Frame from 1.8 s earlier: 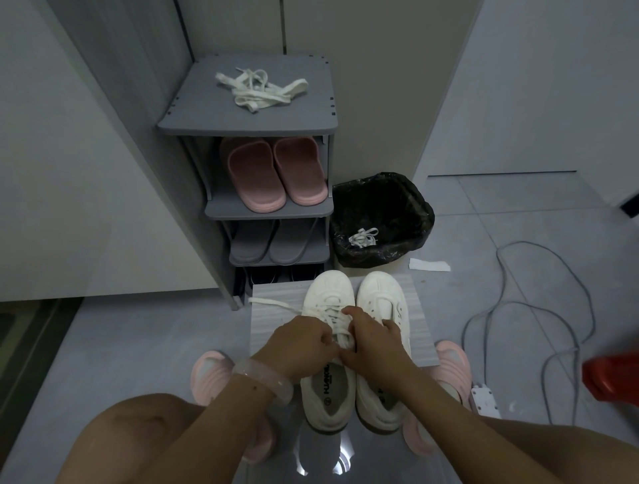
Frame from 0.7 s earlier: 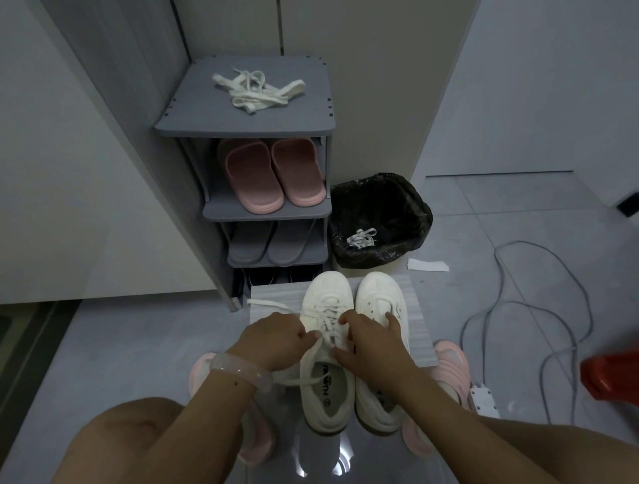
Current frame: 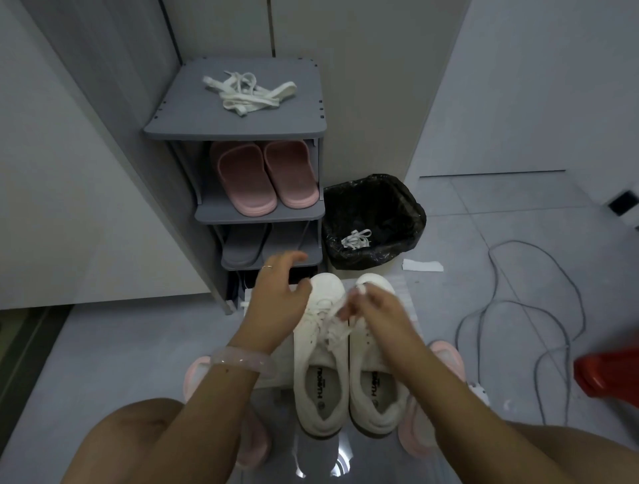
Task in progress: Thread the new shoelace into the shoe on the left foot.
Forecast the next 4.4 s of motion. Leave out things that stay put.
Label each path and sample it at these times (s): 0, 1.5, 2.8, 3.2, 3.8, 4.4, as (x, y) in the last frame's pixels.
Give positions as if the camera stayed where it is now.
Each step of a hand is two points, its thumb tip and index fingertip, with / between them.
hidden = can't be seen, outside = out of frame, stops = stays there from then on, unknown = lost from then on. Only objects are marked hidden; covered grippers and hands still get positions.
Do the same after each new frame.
left hand: (304, 275)/(311, 256) (294, 327)/(303, 337) (316, 349)/(305, 336) (310, 357)/(298, 333) (310, 343)/(298, 328) (312, 333)/(316, 330)
right hand: (346, 288)/(342, 307) (341, 290)/(338, 269) (318, 340)/(316, 350) (431, 281)/(432, 279) (388, 286)/(394, 288) (334, 338)/(338, 340)

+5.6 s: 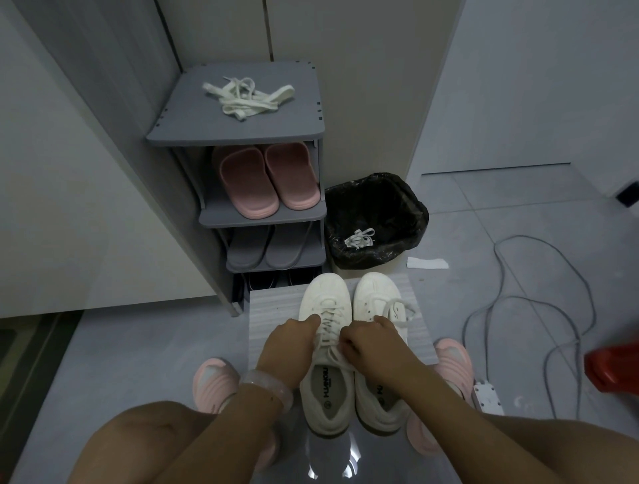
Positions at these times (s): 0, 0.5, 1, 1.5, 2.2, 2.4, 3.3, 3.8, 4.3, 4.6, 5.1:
left hand: (315, 330)/(314, 332) (320, 344)/(306, 330) (323, 340)/(329, 311) (323, 341)/(329, 327) (313, 325)/(312, 331) (320, 324)/(315, 330) (313, 319)/(315, 311) (321, 321)/(320, 325) (312, 315)/(313, 313) stops
right hand: (339, 333)/(346, 344) (346, 337)/(364, 346) (337, 353)/(349, 338) (376, 322)/(366, 300) (333, 333)/(338, 329) (339, 334)/(336, 328) (342, 384)/(342, 353) (335, 321)/(340, 323) (344, 373)/(342, 348) (344, 320)/(342, 316) (341, 314)/(338, 315)

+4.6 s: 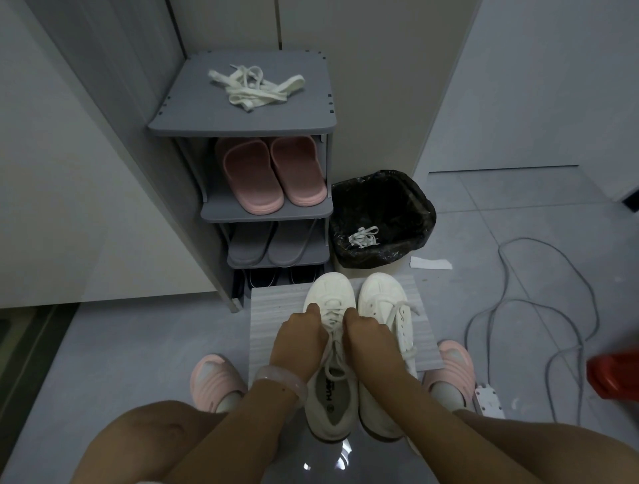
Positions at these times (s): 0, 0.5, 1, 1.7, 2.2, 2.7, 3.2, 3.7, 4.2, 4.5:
left hand: (315, 317)/(316, 321) (319, 313)/(319, 317) (318, 311)/(316, 317) (325, 309)/(323, 309) (310, 308)/(316, 307) (323, 304)/(321, 304) (326, 299)/(326, 292) (329, 295)/(328, 295) (330, 343)/(317, 327) (305, 341)/(301, 321)
right hand: (350, 322)/(347, 318) (346, 316)/(343, 316) (347, 313)/(345, 319) (345, 310)/(340, 308) (352, 303)/(352, 306) (349, 304)/(344, 304) (351, 307)/(348, 300) (350, 309)/(347, 305) (330, 343)/(338, 317) (350, 340)/(349, 322)

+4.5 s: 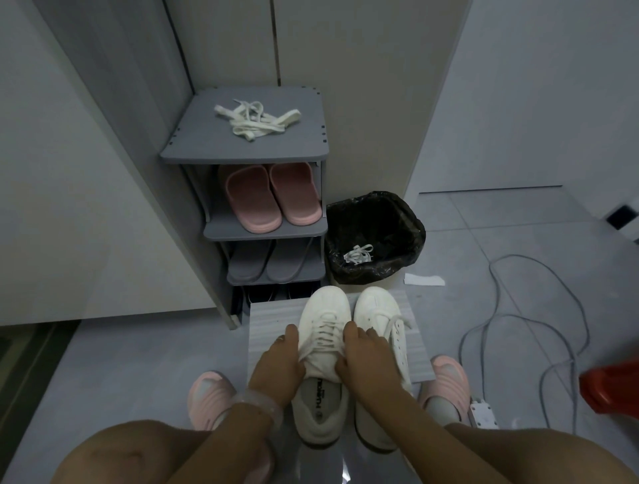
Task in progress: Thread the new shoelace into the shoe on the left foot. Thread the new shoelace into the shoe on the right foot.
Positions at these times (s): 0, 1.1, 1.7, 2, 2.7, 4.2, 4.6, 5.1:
white sneaker: (323, 366) (322, 384) (320, 366) stops
white shoelace: (326, 337) (325, 335) (321, 357) (323, 351) (324, 359) stops
white shoelace: (256, 120) (256, 120) (256, 120) (256, 120) (250, 118) (354, 303) (360, 316) (354, 332)
left hand: (301, 353)/(298, 334) (329, 338)/(339, 320) (309, 362)/(318, 358) (319, 396)/(325, 386) (251, 220)/(265, 206) (362, 288)/(373, 302) (341, 270)/(362, 292) (317, 248)/(330, 257)
right hand: (344, 352)/(343, 334) (320, 271)/(305, 271) (324, 394)/(319, 386) (332, 400)/(331, 397) (254, 140)/(249, 140) (365, 282)/(343, 304) (354, 292)/(350, 310) (359, 284)/(345, 300)

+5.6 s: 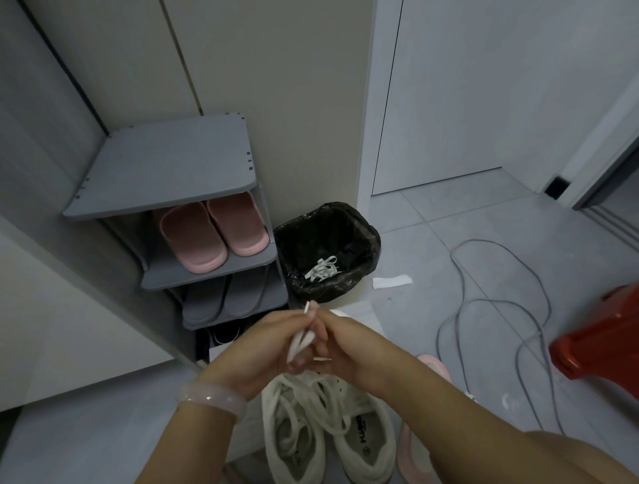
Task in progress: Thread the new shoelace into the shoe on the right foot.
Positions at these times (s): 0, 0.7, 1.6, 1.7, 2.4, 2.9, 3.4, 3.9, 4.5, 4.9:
white sneaker: (293, 409) (293, 409) (293, 405) (292, 405) (248, 408) (241, 411) stops
white sneaker: (356, 401) (356, 401) (351, 395) (351, 396) (347, 393) (337, 395) stops
white shoelace: (312, 374) (298, 309) (319, 316) (318, 317) (292, 337) (277, 339) (334, 318) (337, 313) stops
left hand: (318, 312)/(327, 342) outside/(195, 15) (310, 365)/(299, 341) (305, 368)/(282, 336) (236, 392)/(238, 343) (231, 294)/(236, 272) (283, 328)/(287, 332) (295, 337)/(300, 338) (302, 344)/(303, 353) (305, 350)/(306, 348)
right hand: (306, 302)/(297, 332) outside (343, 361)/(359, 342) (340, 365)/(357, 337) (354, 370)/(356, 334) (362, 305)/(355, 301) (363, 308)/(352, 302) (345, 326)/(343, 332) (342, 335)/(343, 334) (345, 332)/(343, 341)

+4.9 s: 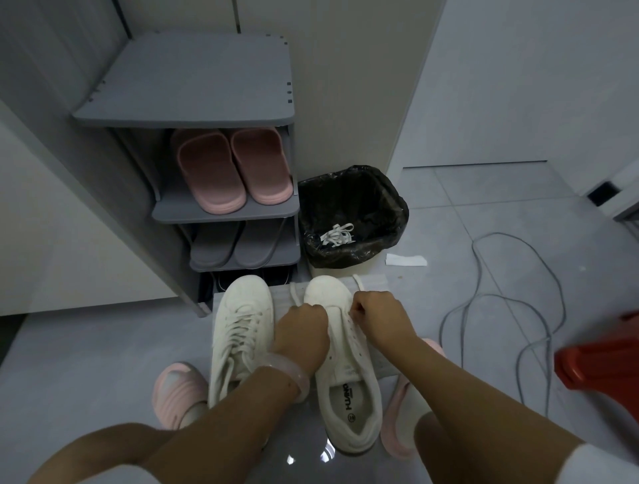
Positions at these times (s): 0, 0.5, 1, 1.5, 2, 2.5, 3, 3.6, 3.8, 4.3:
white sneaker: (342, 363) (346, 363) (349, 365) (345, 364) (329, 368) (332, 368) (345, 370) stops
white shoelace: (356, 283) (359, 286) (356, 290) (343, 287) (306, 321) (297, 306) (349, 302) (355, 303) (347, 305) (344, 312)
left hand: (315, 313)/(315, 311) (334, 314)/(339, 300) (341, 308)/(342, 308) (341, 329)/(315, 309) (298, 335)/(300, 348) (310, 332)/(307, 314) (324, 287)/(330, 302) (355, 302)/(356, 316) (339, 295)/(343, 306) (321, 294)/(332, 298)
right hand: (359, 303)/(354, 311) (354, 317)/(365, 328) (344, 321)/(348, 299) (348, 289)/(337, 277) (319, 319)/(308, 309) (317, 305)/(321, 315) (356, 304)/(356, 293) (361, 300)/(355, 296) (358, 309)/(348, 299) (358, 332)/(344, 332)

